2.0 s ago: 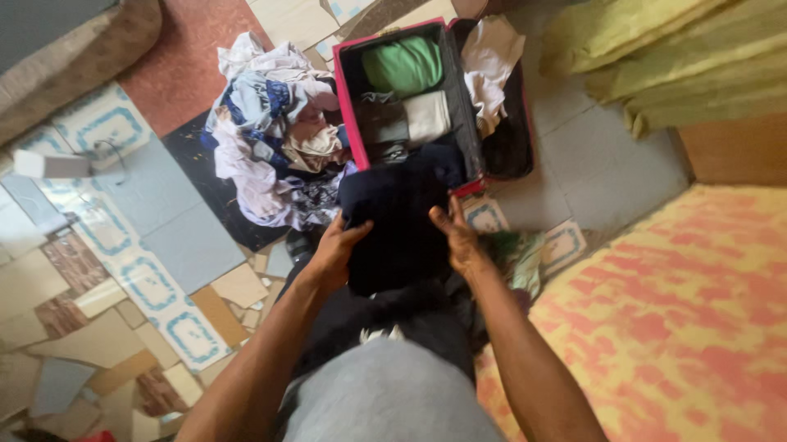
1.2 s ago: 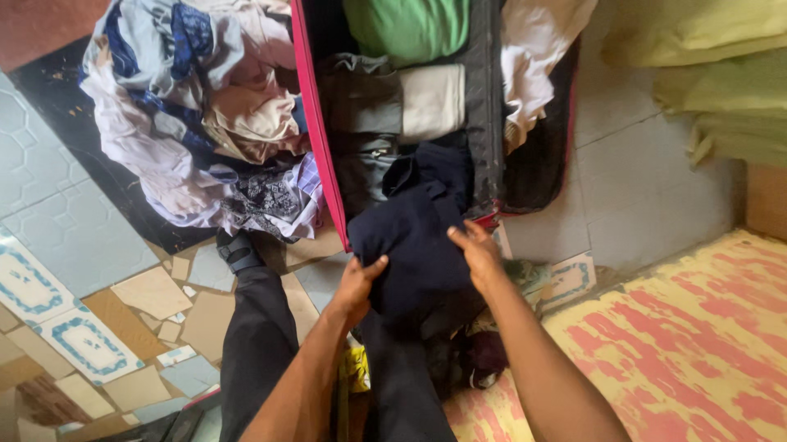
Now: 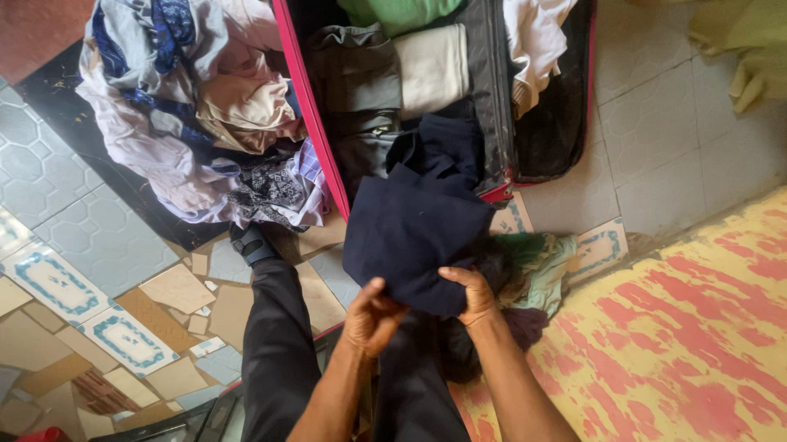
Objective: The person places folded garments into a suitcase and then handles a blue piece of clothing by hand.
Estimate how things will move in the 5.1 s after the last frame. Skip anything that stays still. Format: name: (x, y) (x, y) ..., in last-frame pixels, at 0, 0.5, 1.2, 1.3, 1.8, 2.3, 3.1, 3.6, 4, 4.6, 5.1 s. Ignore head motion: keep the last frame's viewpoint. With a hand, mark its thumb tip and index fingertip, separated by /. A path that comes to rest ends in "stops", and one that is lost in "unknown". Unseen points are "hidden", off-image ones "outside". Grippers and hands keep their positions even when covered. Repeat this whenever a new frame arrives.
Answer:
folded navy garment: (414, 243) (422, 234) (397, 185) (406, 184) (405, 162) (390, 165) (389, 170) (416, 158) (487, 211) stops
blue patterned garment with pale blue fabric: (154, 49) (154, 49) (154, 49) (154, 49) (154, 49) (154, 49) (154, 49) (154, 49) (154, 49) (154, 49) (295, 130)
left hand: (378, 283)/(392, 263) (353, 230)/(384, 221) (362, 189)/(364, 173) (368, 195)/(366, 173) (365, 169)/(370, 126) (348, 217)/(355, 183) (395, 224)/(404, 169) (410, 203)/(433, 154) (378, 230)/(387, 213) (294, 134)/(300, 114) (387, 222)/(393, 208)
right hand: (446, 270)/(436, 251) (468, 265)/(452, 236) (436, 206)/(427, 192) (433, 198)/(431, 183) (424, 189)/(446, 141) (416, 208)/(400, 165) (414, 222)/(424, 147) (448, 205)/(459, 148) (445, 231)/(450, 213) (399, 218)/(399, 208) (434, 212)/(425, 223)

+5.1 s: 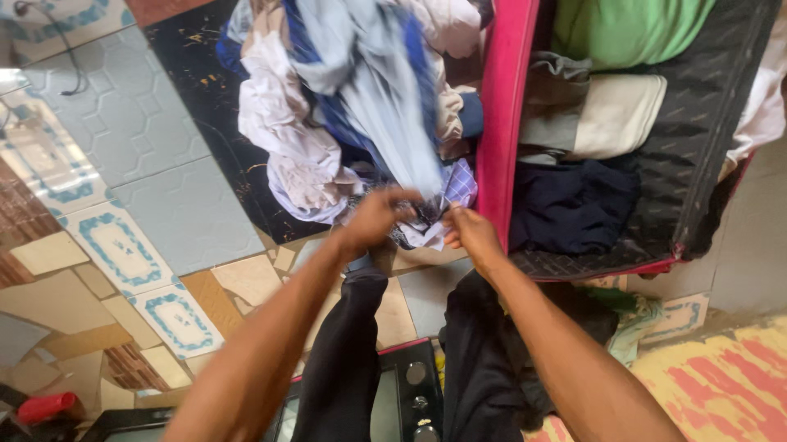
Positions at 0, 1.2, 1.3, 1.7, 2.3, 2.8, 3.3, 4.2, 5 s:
blue patterned garment with pale blue fabric: (375, 98) (381, 198) (389, 229) (404, 242) (355, 274) (305, 251) (283, 253) (236, 326) (194, 294)
left hand: (412, 214)/(419, 202) (372, 230)/(392, 227) (384, 262)/(402, 258) (377, 267)/(386, 266) (371, 297)/(373, 262) (324, 243)/(319, 228) (284, 216)/(285, 190) (353, 248)/(318, 207) (216, 205)/(229, 195)
right hand: (455, 209)/(445, 220) (437, 232)/(426, 219) (445, 226)/(427, 221) (427, 290)/(432, 262) (388, 294)/(386, 282) (381, 247)/(379, 230) (394, 251)/(387, 236) (403, 228)/(401, 226) (448, 230)/(442, 226)

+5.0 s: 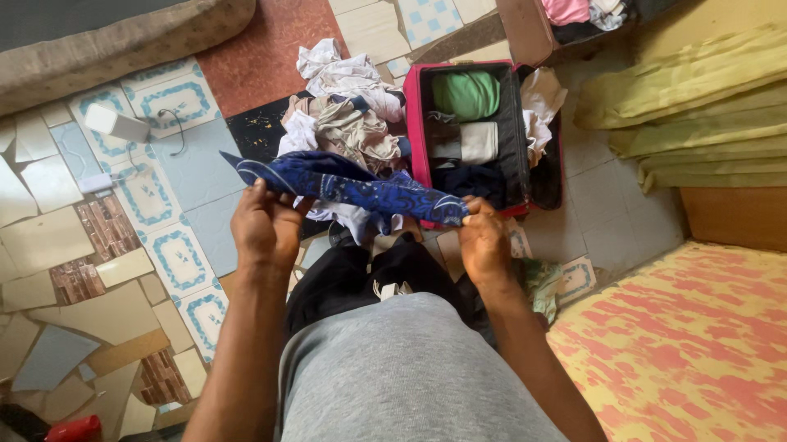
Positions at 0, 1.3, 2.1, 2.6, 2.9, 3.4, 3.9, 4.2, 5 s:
blue patterned garment with pale blue fabric: (348, 188) (347, 189) (371, 180) (385, 213) (378, 203) (375, 218) (371, 193) (387, 198) (363, 201)
left hand: (258, 181)/(272, 172) (331, 160)/(329, 169) (384, 220)/(368, 208) (356, 199)/(354, 220) (368, 194)/(369, 211) (350, 195)/(358, 212) (365, 197)/(350, 180) (384, 236)/(380, 212) (349, 199)/(353, 203)
right hand: (472, 219)/(467, 214) (383, 189)/(377, 180) (407, 169)/(386, 170) (415, 201)/(419, 189) (381, 240)/(390, 218) (394, 231)/(394, 233) (417, 200)/(411, 211) (408, 200)/(403, 212) (391, 235)/(379, 223)

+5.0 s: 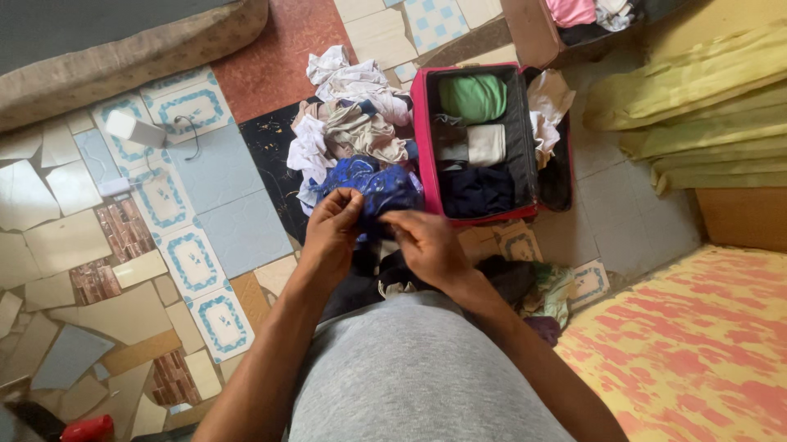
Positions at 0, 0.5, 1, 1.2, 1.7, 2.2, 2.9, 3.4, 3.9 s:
blue patterned garment with pale blue fabric: (371, 196) (373, 208) (370, 203) (368, 202) (378, 203) (391, 206) (384, 197) (389, 200) (394, 212)
left hand: (357, 195)/(361, 199) (377, 235)/(378, 222) (329, 187)/(341, 185) (344, 185)/(364, 189) (350, 215)/(336, 183) (402, 246)/(388, 228) (399, 210)/(387, 202) (374, 198)/(375, 192) (345, 187)/(341, 185)
right hand: (399, 230)/(387, 218) (393, 238)/(400, 255) (411, 245)/(407, 236) (409, 230)/(398, 217) (433, 210)/(432, 208) (406, 228)/(408, 231) (427, 209)/(413, 208) (421, 200)/(422, 205) (431, 187)/(414, 200)

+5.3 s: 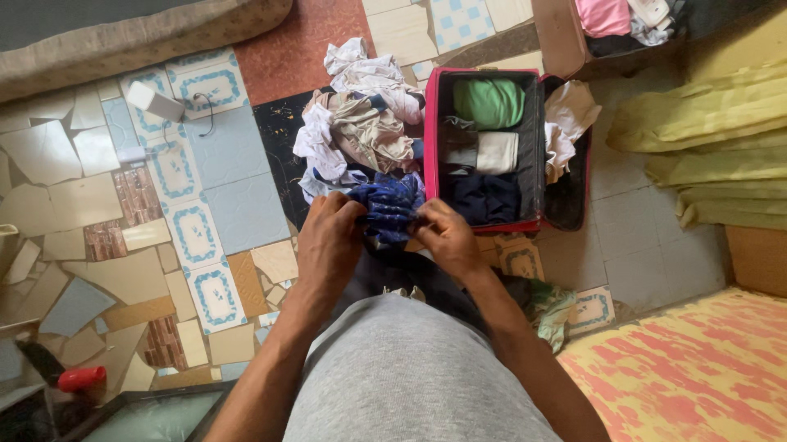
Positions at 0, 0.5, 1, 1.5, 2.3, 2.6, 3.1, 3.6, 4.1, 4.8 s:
blue patterned garment with pale blue fabric: (387, 206) (393, 205) (400, 213) (398, 212) (387, 215) (386, 210) (393, 218) (388, 210) (386, 209) (402, 212)
left hand: (359, 222)/(364, 212) (369, 233)/(373, 224) (396, 229)/(387, 213) (367, 194)/(372, 198) (378, 205)/(381, 208) (358, 190)/(353, 193) (368, 206)/(371, 200) (360, 190)/(365, 191) (390, 205)/(397, 211) (388, 220)/(390, 218)
right hand: (410, 227)/(405, 221) (446, 197)/(439, 193) (426, 210)/(415, 206) (430, 202)/(423, 196) (414, 227)/(404, 222) (430, 206)/(428, 207) (428, 212)/(432, 217) (410, 228)/(412, 226) (412, 220)/(407, 226) (439, 218)/(436, 219)

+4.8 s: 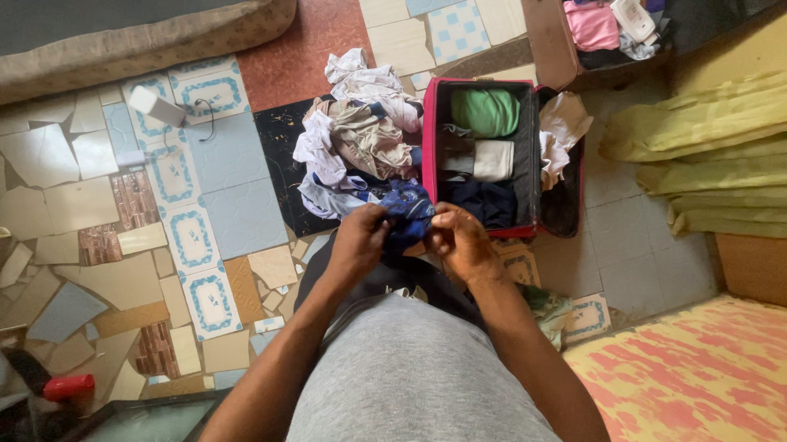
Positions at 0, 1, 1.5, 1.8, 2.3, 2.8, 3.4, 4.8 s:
blue patterned garment with pale blue fabric: (403, 212) (387, 221) (399, 214) (402, 211) (382, 201) (377, 161) (365, 177) (347, 155)
left hand: (390, 221)/(391, 219) (376, 204)/(388, 210) (377, 197)/(370, 193) (418, 241)/(414, 207) (358, 186)/(380, 182) (400, 219)/(383, 189) (355, 166)/(373, 162) (318, 131)/(350, 103)
right hand: (440, 219)/(436, 219) (400, 242)/(401, 222) (446, 195)/(447, 202) (434, 193)/(431, 199) (420, 228)/(413, 213) (417, 183)/(409, 193) (422, 214)/(428, 206) (372, 234)/(409, 182)

